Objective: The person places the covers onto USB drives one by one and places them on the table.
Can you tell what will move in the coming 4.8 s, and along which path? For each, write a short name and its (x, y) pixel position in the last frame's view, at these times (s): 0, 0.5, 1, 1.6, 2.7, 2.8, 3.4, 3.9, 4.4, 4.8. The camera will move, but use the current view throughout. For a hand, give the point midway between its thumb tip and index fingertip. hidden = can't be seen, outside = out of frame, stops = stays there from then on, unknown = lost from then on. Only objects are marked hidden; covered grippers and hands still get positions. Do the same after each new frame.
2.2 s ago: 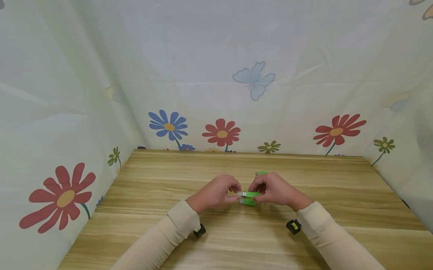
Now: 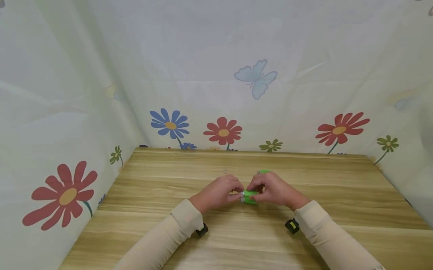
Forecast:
green USB drive: (250, 194) (250, 193) (249, 191) (250, 187) stops
clear USB cover: (242, 194) (242, 193) (242, 191) (244, 187) stops
left hand: (246, 194) (245, 193) (246, 192) (247, 187) stops
right hand: (251, 194) (250, 193) (249, 192) (251, 187) stops

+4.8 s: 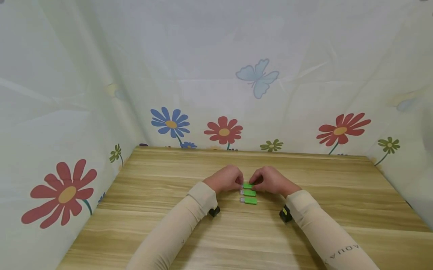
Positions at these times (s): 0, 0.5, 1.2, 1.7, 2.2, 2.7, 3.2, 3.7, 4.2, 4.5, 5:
left hand: (244, 186) (244, 185) (240, 180) (236, 170) (229, 169) (226, 170) (226, 170) (225, 171) (223, 172) (222, 171) (229, 175)
right hand: (253, 185) (253, 185) (254, 179) (259, 172) (266, 172) (268, 172) (269, 174) (273, 176) (271, 177) stops

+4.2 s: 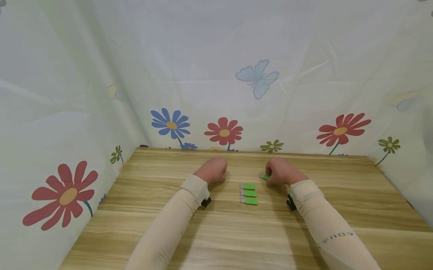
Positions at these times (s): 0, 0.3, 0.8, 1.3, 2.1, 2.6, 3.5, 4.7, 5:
green USB drive: (266, 177) (267, 177) (266, 179) (261, 183) (252, 189) (252, 191) (251, 192) (250, 193) (249, 187)
clear USB cover: hidden hidden (229, 176) (236, 182) (240, 189) (242, 190) (242, 192) (242, 192) (242, 186)
left hand: (224, 173) (223, 172) (229, 176) (238, 182) (242, 189) (244, 191) (245, 192) (246, 192) (245, 187)
right hand: (272, 178) (271, 178) (269, 180) (264, 184) (255, 190) (255, 192) (253, 192) (251, 193) (250, 188)

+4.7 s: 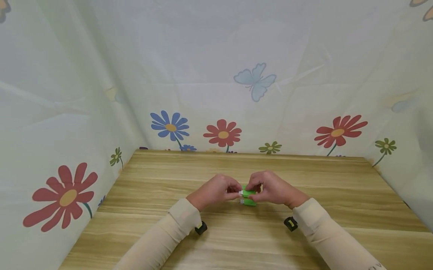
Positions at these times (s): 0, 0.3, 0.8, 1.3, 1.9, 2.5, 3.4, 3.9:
green USB drive: (248, 194) (248, 188) (248, 182) (248, 178) (247, 180) stops
clear USB cover: (241, 193) (240, 187) (241, 181) (241, 178) (241, 179) stops
left hand: (244, 193) (243, 188) (244, 181) stops
right hand: (249, 194) (248, 189) (250, 182) stops

